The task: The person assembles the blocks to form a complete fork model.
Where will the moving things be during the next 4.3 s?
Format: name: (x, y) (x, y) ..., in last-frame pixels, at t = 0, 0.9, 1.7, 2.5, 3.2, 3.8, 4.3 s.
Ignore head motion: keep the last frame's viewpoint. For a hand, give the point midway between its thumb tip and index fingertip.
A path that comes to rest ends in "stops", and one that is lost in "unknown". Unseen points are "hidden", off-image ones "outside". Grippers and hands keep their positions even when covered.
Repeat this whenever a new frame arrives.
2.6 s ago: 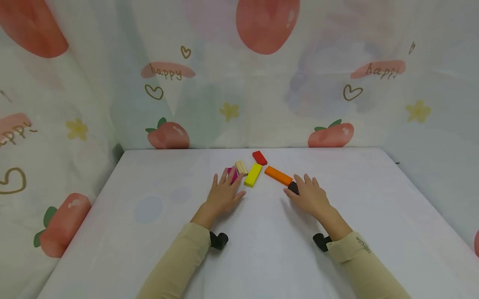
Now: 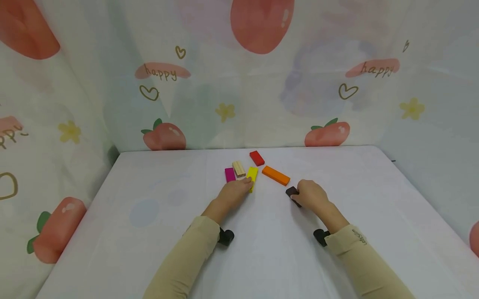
long yellow block: (251, 179) (252, 183) (254, 190) (255, 193) (257, 197) (258, 201) (259, 203)
dark brown block: (295, 197) (291, 203) (286, 211) (280, 219) (276, 225) (273, 230) (268, 232)
left hand: (258, 188) (260, 194) (263, 199) (265, 205) (266, 206) (267, 209) (268, 211)
right hand: (303, 196) (299, 204) (294, 209) (288, 218) (284, 225) (280, 230) (276, 232)

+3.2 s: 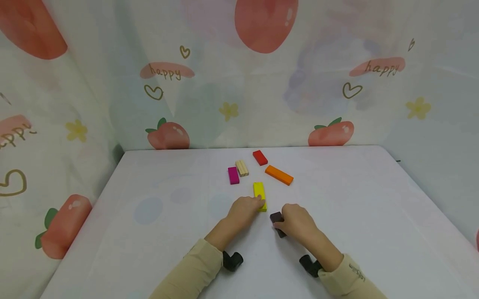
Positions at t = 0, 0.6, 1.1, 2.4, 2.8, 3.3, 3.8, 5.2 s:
dark brown block: (279, 224) (276, 229) (271, 231) (267, 228) stops
right hand: (287, 224) (283, 229) (279, 231) (274, 228) (273, 227) (273, 227) (272, 226) (289, 190)

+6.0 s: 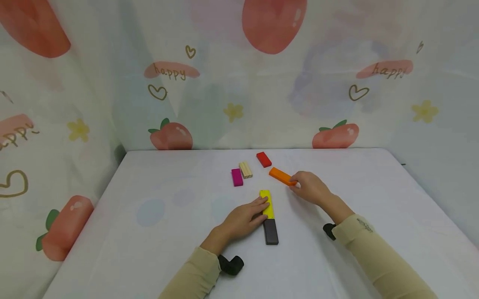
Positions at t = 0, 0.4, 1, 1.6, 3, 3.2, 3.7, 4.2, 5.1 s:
long orange block: (283, 177) (283, 176) (282, 178) (276, 181) (266, 184) stops
right hand: (298, 185) (298, 185) (297, 185) (291, 187) (281, 186) (282, 186) stops

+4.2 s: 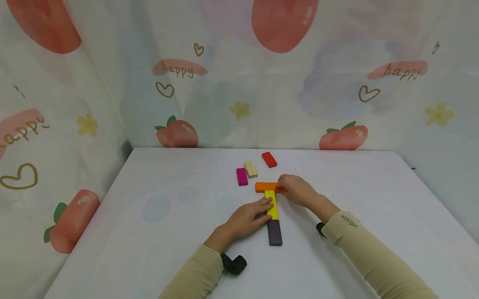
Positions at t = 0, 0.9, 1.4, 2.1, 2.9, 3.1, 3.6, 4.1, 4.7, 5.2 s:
right hand: (286, 190) (286, 191) (286, 191) (287, 191) (284, 171) (283, 169) (281, 165) (280, 163) (279, 163) (283, 165)

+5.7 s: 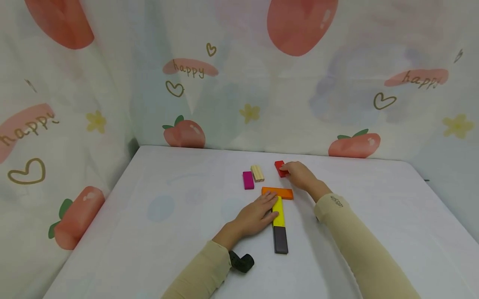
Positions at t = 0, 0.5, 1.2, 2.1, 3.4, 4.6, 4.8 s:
short red block: (281, 169) (283, 171) (284, 174) (286, 179) stops
right hand: (292, 172) (293, 174) (294, 179) (297, 183) (299, 187) stops

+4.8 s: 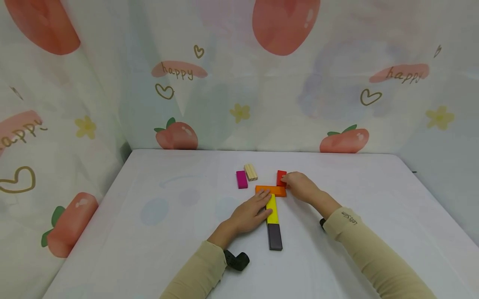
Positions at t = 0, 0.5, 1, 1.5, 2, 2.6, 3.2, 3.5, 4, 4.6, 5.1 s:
right hand: (292, 184) (293, 184) (293, 184) (293, 184) (294, 184) (284, 176) (270, 178) (267, 178) (263, 179) (267, 179) (269, 180)

